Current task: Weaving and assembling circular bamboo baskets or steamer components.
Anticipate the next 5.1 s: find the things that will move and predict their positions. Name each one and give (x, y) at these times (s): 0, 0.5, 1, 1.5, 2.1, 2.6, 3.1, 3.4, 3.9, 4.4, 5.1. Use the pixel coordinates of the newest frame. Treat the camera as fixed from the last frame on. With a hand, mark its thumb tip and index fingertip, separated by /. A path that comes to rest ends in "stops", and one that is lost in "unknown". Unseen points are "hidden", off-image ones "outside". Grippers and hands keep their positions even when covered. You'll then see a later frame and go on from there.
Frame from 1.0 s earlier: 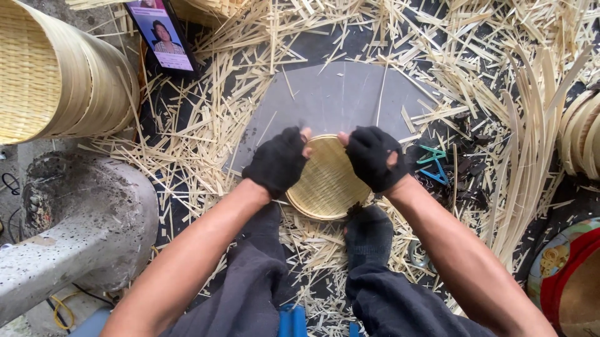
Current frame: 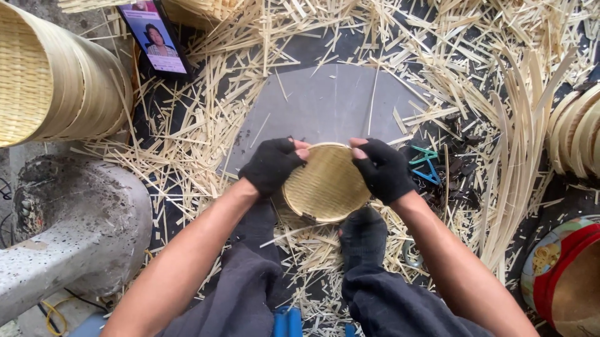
small round woven bamboo tray: (327, 183) (331, 181) (335, 177) (335, 176) (337, 181) (344, 179) (348, 169) (338, 142) (338, 180) stops
left hand: (304, 151)/(308, 146) (310, 141)/(311, 144) (310, 154)/(309, 136) (307, 155)/(318, 131) (321, 160)/(327, 154) (318, 162)/(326, 155) (323, 153)/(327, 140) (337, 167)/(330, 149) (325, 167)/(335, 148) (339, 161)/(339, 146) (331, 167)/(332, 153)
right hand: (356, 153)/(354, 142) (349, 147)/(349, 144) (356, 143)/(354, 135) (356, 152)/(343, 134) (353, 153)/(348, 146) (373, 163)/(364, 152) (375, 161)/(367, 149) (344, 190)/(352, 165) (355, 170)/(352, 148) (353, 162)/(351, 147) (355, 168)/(354, 154)

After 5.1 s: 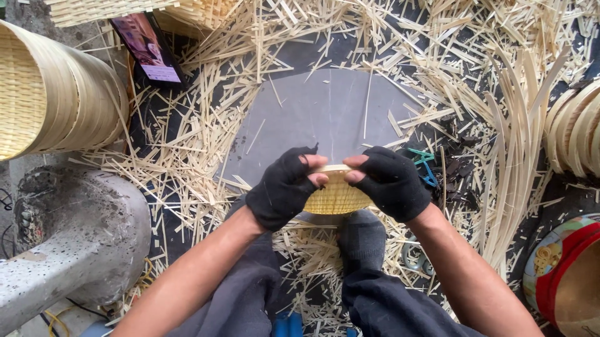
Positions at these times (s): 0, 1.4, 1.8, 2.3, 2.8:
small round woven bamboo tray: (335, 190) (356, 151) (357, 153) (347, 172) (344, 176)
left hand: (325, 178)/(325, 164) (317, 177)/(316, 167) (315, 181)/(315, 170) (309, 184)/(307, 165) (324, 158)/(329, 147)
right hand: (349, 178)/(348, 164) (321, 188)/(330, 184) (328, 190)/(332, 184) (388, 148)/(383, 137) (367, 152)/(358, 146)

